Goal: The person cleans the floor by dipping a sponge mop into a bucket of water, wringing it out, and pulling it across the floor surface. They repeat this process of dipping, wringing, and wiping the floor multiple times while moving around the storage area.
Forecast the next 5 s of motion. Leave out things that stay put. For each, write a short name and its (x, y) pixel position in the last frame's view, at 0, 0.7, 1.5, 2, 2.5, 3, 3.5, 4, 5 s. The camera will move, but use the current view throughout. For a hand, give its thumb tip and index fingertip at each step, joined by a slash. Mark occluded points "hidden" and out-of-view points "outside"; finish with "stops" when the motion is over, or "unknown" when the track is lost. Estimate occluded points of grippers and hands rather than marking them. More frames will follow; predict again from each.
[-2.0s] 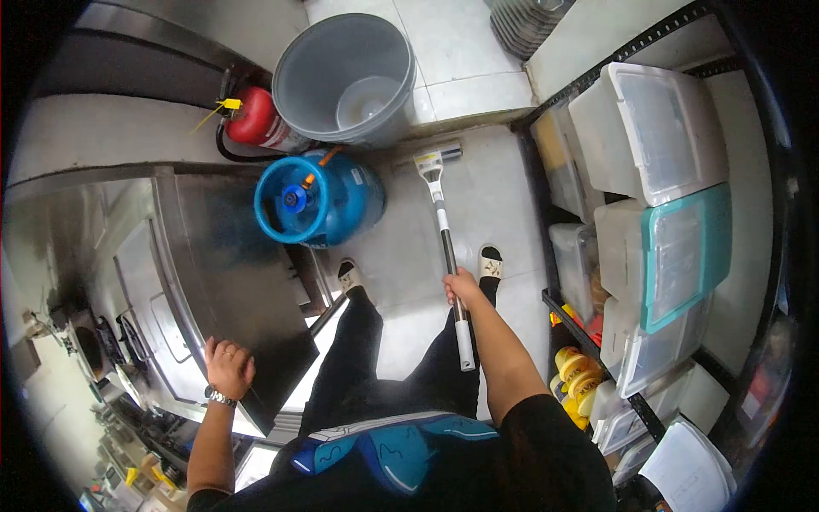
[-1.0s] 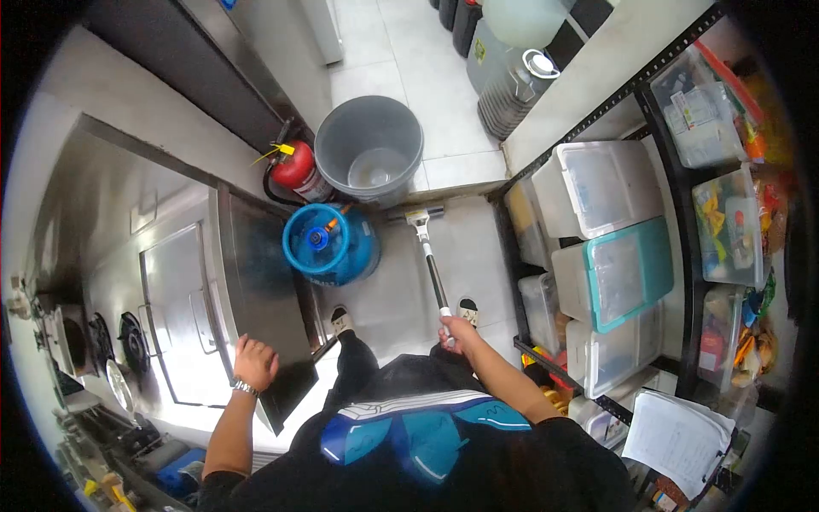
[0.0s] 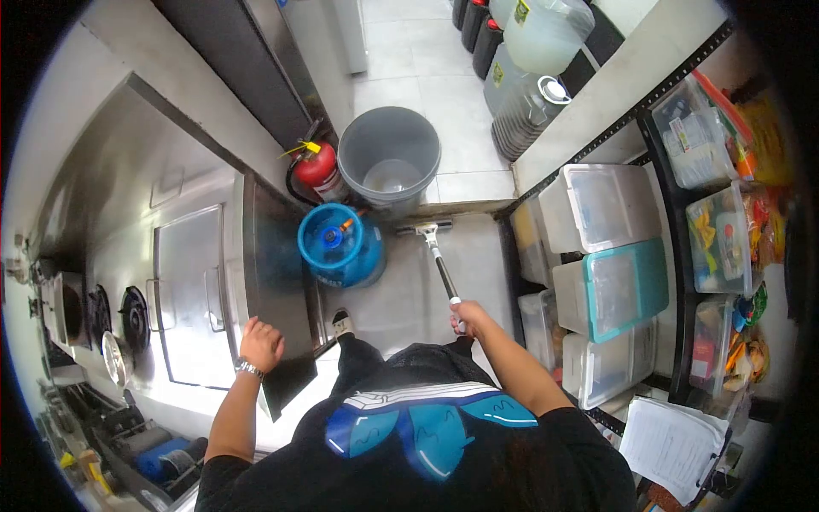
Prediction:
right hand: (449, 307)/(451, 308) (447, 268)/(451, 266) (467, 311)/(473, 296) (461, 319)/(461, 313) (473, 310)/(475, 308) (467, 300)/(469, 297) (459, 289)/(461, 284) (452, 268)/(454, 274) (432, 276)/(435, 279)

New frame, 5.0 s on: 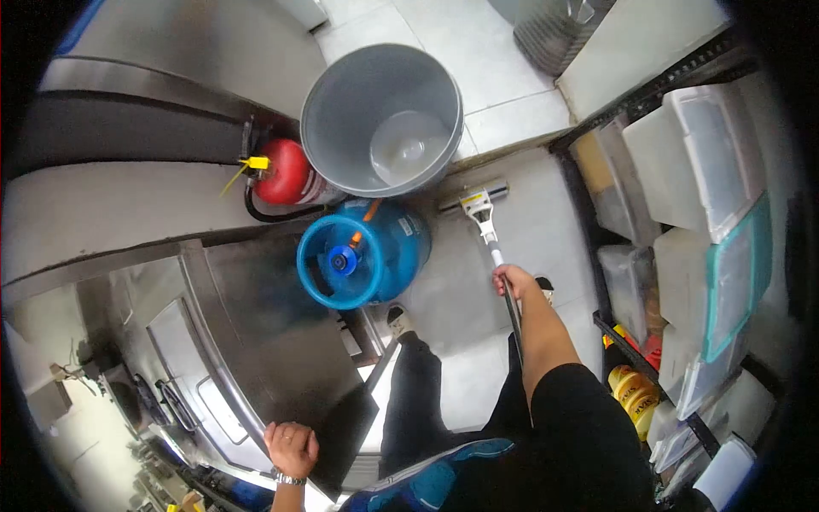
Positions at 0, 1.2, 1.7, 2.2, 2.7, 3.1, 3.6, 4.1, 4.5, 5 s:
sponge mop with metal handle and white lever: (496, 253) (607, 388) (473, 329) (449, 373) (458, 367) (451, 348) (463, 357) (478, 358) (531, 286) (505, 292)
left hand: (310, 435)/(308, 434) (581, 270)/(530, 213) (310, 223)/(330, 249) (285, 348)/(314, 355) (306, 389)/(340, 384) (345, 388)/(373, 388) (353, 399)/(379, 395) (256, 299)/(304, 327) (301, 131)/(332, 180) (324, 55)/(349, 113)
right hand: (493, 270)/(497, 274) (604, 463)/(616, 427) (526, 449)/(543, 379) (523, 454)/(535, 387) (525, 432)/(537, 355) (513, 423)/(523, 341) (519, 432)/(534, 352) (526, 442)/(548, 362) (549, 427)/(576, 341) (532, 426)/(554, 345)

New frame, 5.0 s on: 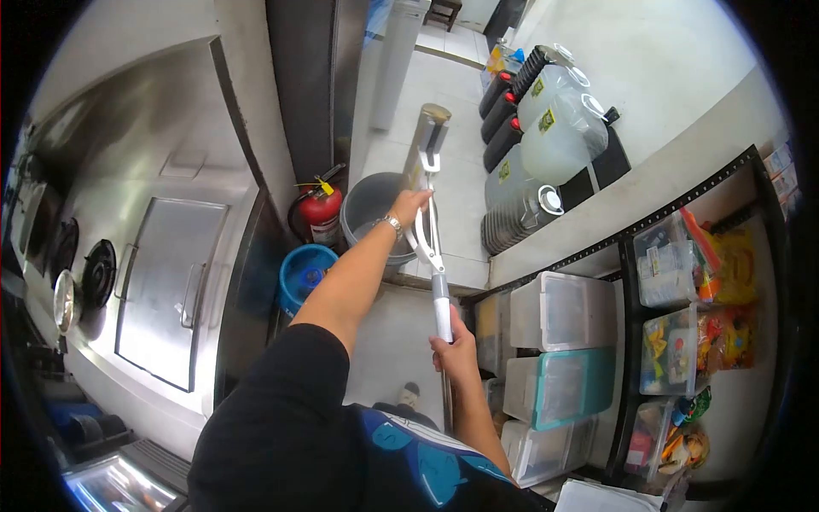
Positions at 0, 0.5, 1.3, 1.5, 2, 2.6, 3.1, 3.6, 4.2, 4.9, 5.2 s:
sponge mop with metal handle and white lever: (439, 282) (436, 275) (446, 276) (446, 279) (447, 286) (453, 310) (476, 357) (444, 378) (414, 361) (405, 337) (401, 327)
left hand: (429, 190)/(421, 210) (392, 256)/(387, 274) (400, 275)/(394, 291) (399, 278)/(394, 293) (400, 276)/(391, 296) (463, 219)/(442, 233) (507, 288)/(486, 287) (425, 350)/(425, 342) (253, 325)/(257, 313) (254, 351)/(253, 331) (254, 353)/(253, 331)
right hand: (432, 341)/(448, 308) (433, 331)/(445, 299) (440, 334)/(456, 301) (439, 337)/(456, 304) (440, 346)/(454, 312) (445, 364)/(459, 331) (470, 483)/(469, 472) (462, 497)/(466, 493) (422, 435)/(425, 437) (403, 403)/(404, 406) (388, 386)/(391, 390)

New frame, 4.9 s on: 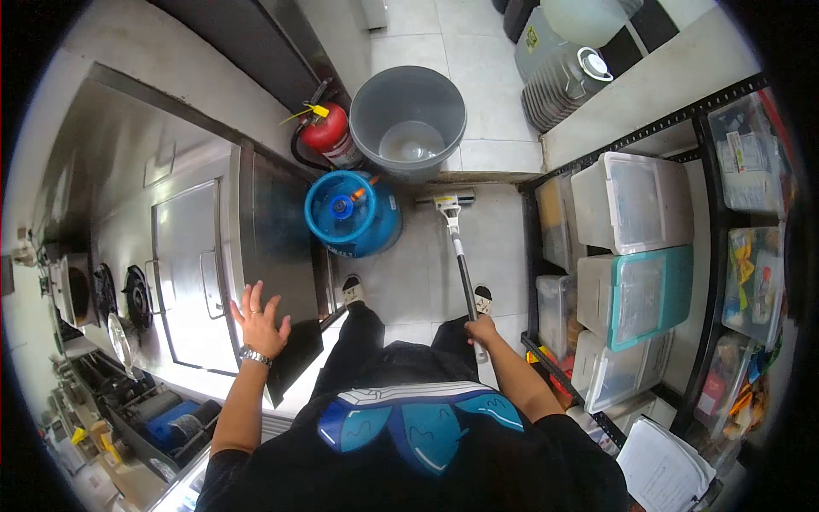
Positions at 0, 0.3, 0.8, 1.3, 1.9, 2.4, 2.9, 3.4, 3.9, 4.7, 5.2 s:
sponge mop with metal handle and white lever: (458, 248) (450, 240) (448, 239) (452, 249) (444, 259) (437, 242) (440, 243) (458, 251) (512, 270) (526, 239) (515, 244)
right hand: (466, 325)/(468, 328) (447, 311)/(450, 314) (449, 315)/(449, 318) (469, 331)/(471, 328) (459, 343)/(461, 339) (441, 321)/(444, 318) (443, 321)/(445, 321) (478, 320)/(479, 323) (529, 349)/(532, 343) (551, 321)/(552, 314) (523, 324)/(524, 321)

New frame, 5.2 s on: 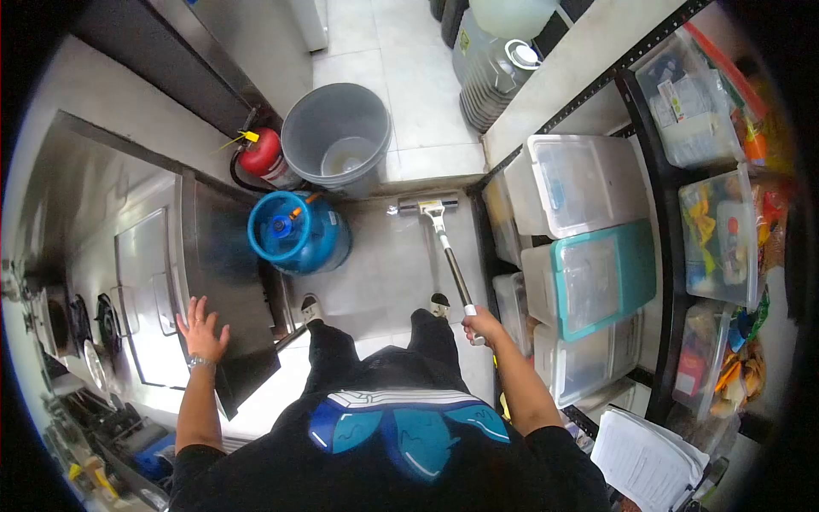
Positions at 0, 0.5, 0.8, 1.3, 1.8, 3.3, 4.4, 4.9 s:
sponge mop with metal handle and white lever: (445, 243) (428, 239) (419, 254) (382, 246) (366, 246) (391, 268) (359, 240) (358, 243)
left hand: (223, 330)/(215, 320) (222, 329)/(215, 318) (222, 329)/(214, 318) (220, 328)/(212, 318) (221, 328)/(214, 316) (320, 128)/(323, 143) (278, 200)/(278, 216) (276, 205)/(277, 220)
right hand: (463, 323)/(464, 320) (447, 316)/(447, 313) (450, 340)/(451, 335) (408, 328)/(411, 323) (367, 330)/(369, 335) (450, 502)/(463, 484) (441, 442)/(453, 432) (441, 445)/(454, 433)

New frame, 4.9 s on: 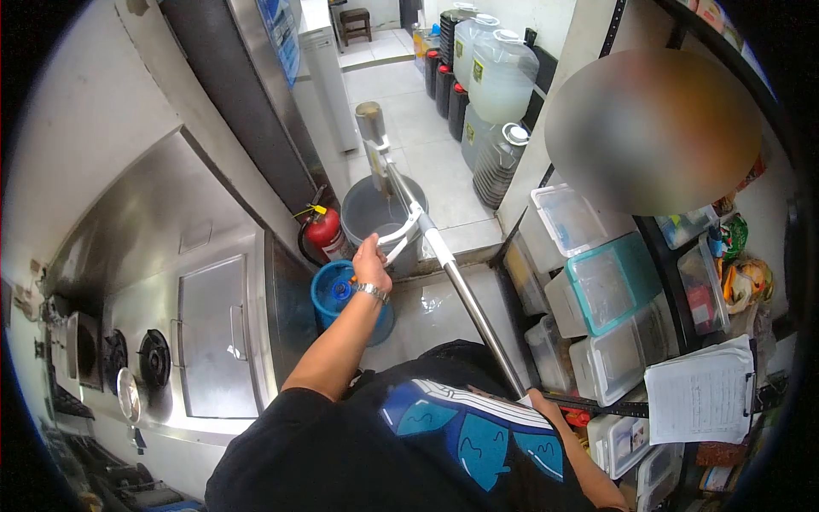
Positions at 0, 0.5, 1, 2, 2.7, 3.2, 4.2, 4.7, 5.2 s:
left hand: (373, 234)/(373, 246) (361, 225)/(362, 235) (369, 186)/(372, 196) (369, 244)/(372, 253) (370, 239)/(372, 247) (369, 238)/(370, 247) (372, 240)/(375, 248) (375, 240)/(377, 247) (366, 214)/(368, 222)

